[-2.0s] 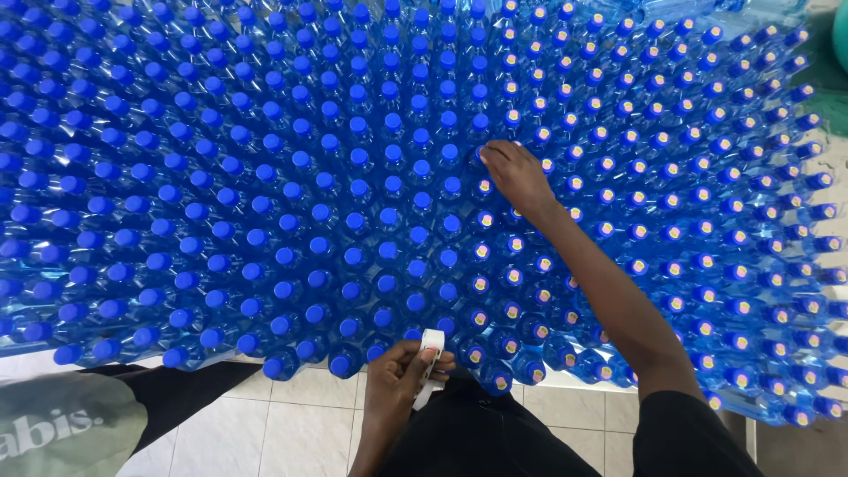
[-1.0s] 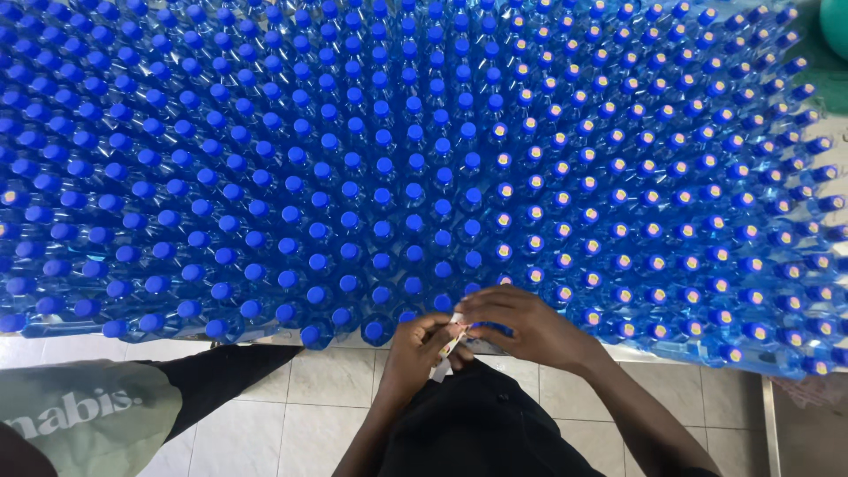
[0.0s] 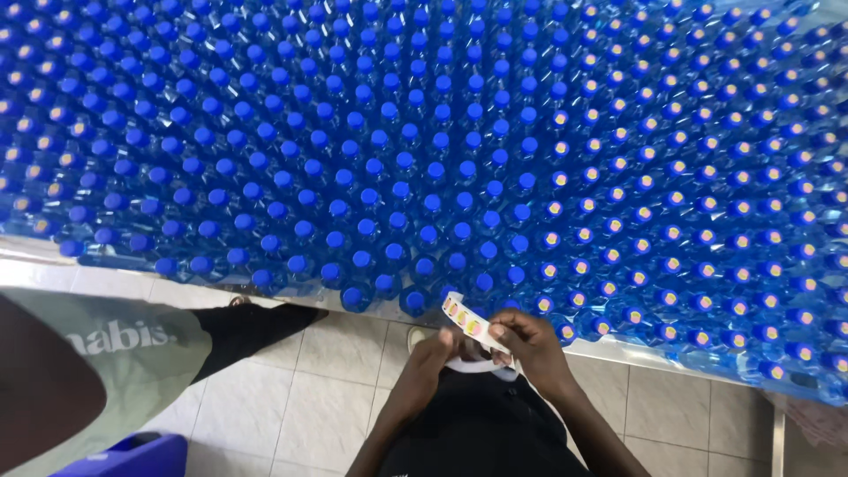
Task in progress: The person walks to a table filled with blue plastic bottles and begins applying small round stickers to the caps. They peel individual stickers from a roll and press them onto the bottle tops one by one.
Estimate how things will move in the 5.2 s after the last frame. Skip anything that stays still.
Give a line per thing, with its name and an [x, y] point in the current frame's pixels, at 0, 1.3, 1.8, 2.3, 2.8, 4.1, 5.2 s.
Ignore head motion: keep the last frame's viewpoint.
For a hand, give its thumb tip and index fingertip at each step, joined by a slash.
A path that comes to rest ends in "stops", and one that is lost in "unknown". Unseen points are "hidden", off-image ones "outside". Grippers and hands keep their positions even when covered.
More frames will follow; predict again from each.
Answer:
white sticker backing strip: [473, 327] [477, 295] [490, 300] [477, 303] [478, 312] [480, 323] [502, 290]
left hand: [444, 326]/[478, 338] [485, 324]/[496, 328] [454, 309]/[471, 287] [467, 303]/[481, 296] [474, 320]/[481, 319] [480, 321]/[475, 315] [505, 296]/[531, 280]
right hand: [491, 327]/[486, 334] [486, 307]/[486, 302] [504, 313]/[499, 310] [497, 325]/[489, 320] [503, 337]/[490, 325] [491, 343]/[486, 339] [509, 305]/[515, 302]

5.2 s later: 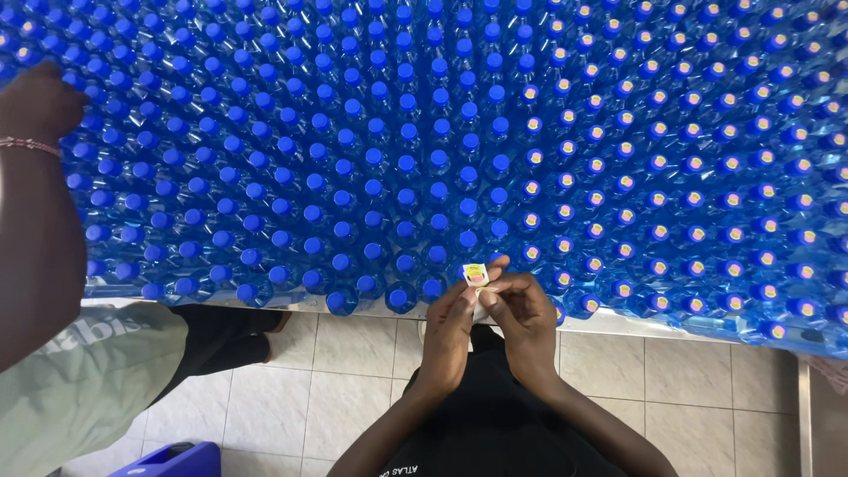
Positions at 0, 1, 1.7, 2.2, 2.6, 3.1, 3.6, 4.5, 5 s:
white sticker backing strip: [476, 282] [476, 287] [485, 297] [480, 307] [477, 310] [480, 307] [489, 309] [480, 299] [475, 299]
small round sticker: hidden hidden hidden hidden hidden hidden [505, 300] [548, 136] [522, 61]
left hand: [474, 290]/[502, 269] [466, 297]/[490, 305] [470, 304]/[486, 300] [468, 304]/[491, 312] [462, 306]/[486, 305] [466, 305]/[485, 299] [468, 308]/[488, 302] [464, 293]/[485, 307] [453, 293]/[479, 306]
right hand: [487, 296]/[492, 292] [491, 288]/[500, 277] [497, 293]/[491, 269] [496, 299]/[490, 277] [494, 295]/[490, 273] [498, 305]/[485, 285] [504, 302]/[491, 295] [553, 135]/[547, 145] [521, 65]/[517, 58]

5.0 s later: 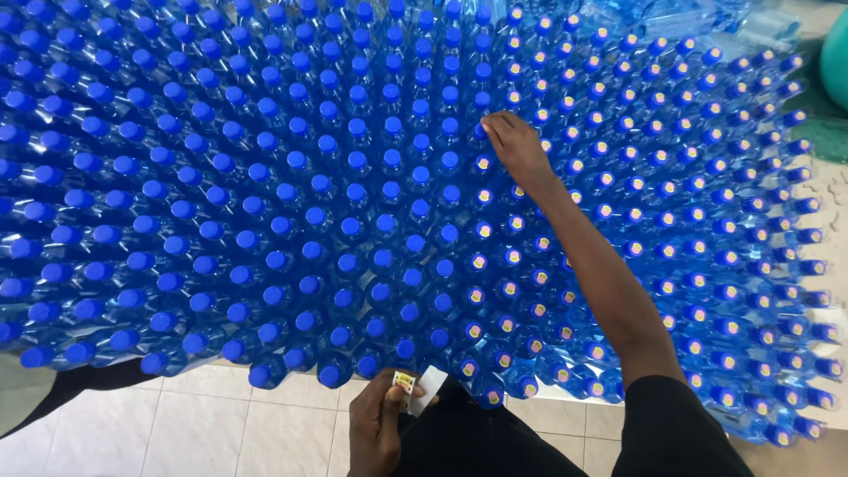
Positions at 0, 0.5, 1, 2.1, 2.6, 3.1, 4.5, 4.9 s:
white sticker backing strip: [416, 388] [400, 374] [385, 385] [374, 442] [361, 430] [379, 431] [391, 374] [392, 371]
small round sticker: hidden hidden hidden hidden outside outside [481, 95] [479, 103]
left hand: [393, 383]/[421, 394] [379, 371]/[407, 376] [368, 393]/[396, 400] [365, 460]/[399, 451] [373, 457]/[381, 472] [400, 447]/[411, 453] [392, 394]/[416, 391] [393, 387]/[417, 386]
right hand: [484, 127]/[481, 120] [484, 148]/[477, 127] [390, 368]/[378, 354] [394, 424]/[393, 410] [381, 463]/[375, 437] [411, 449]/[400, 436] [481, 91]/[478, 92] [478, 104]/[474, 101]

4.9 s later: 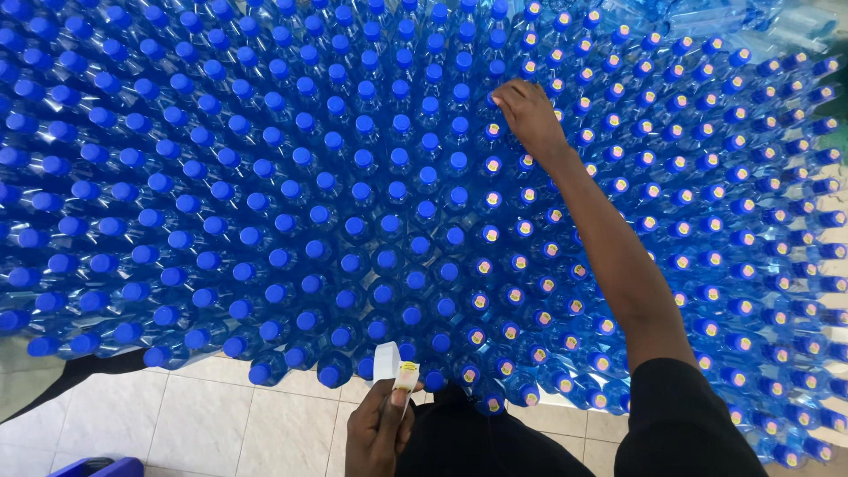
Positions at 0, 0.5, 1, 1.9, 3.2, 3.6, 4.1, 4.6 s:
white sticker backing strip: [399, 371] [392, 371] [386, 363] [374, 406] [401, 375] [394, 366] [395, 361] [386, 346]
small round sticker: hidden hidden hidden [366, 445] [516, 77] [499, 64] stops
left hand: [400, 388]/[423, 387] [393, 390]/[416, 389] [384, 378]/[406, 382] [380, 428]/[396, 425] [398, 401]/[420, 394] [393, 392]/[415, 387] [393, 385]/[415, 378] [383, 362]/[398, 367]
right hand: [496, 99]/[492, 96] [507, 118]/[499, 98] [425, 330]/[412, 288] [388, 429]/[386, 411] [514, 73]/[510, 76] [497, 63]/[494, 61] [497, 90]/[493, 64] [429, 326]/[418, 282]

